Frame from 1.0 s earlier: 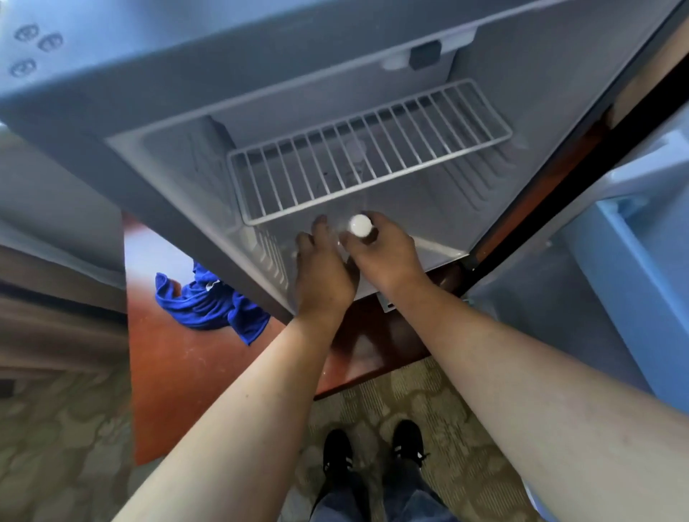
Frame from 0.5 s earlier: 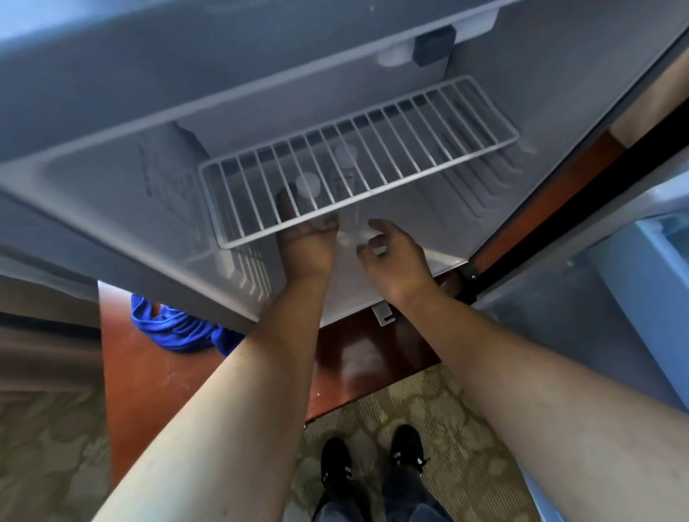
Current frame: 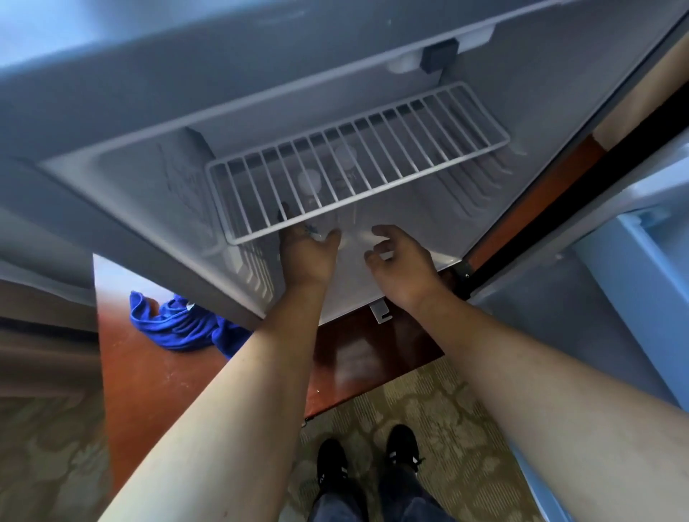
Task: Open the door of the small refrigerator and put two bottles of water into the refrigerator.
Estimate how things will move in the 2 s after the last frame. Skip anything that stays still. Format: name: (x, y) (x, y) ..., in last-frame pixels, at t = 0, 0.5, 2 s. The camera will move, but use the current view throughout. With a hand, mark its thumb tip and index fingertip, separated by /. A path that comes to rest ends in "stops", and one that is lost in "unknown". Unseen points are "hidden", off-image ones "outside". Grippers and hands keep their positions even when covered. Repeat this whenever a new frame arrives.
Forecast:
mini refrigerator door: (603, 307) (603, 307) outside
left hand: (335, 233)/(299, 215) (351, 300)/(307, 249) unknown
right hand: (369, 252)/(373, 230) (397, 282)/(391, 245) unknown

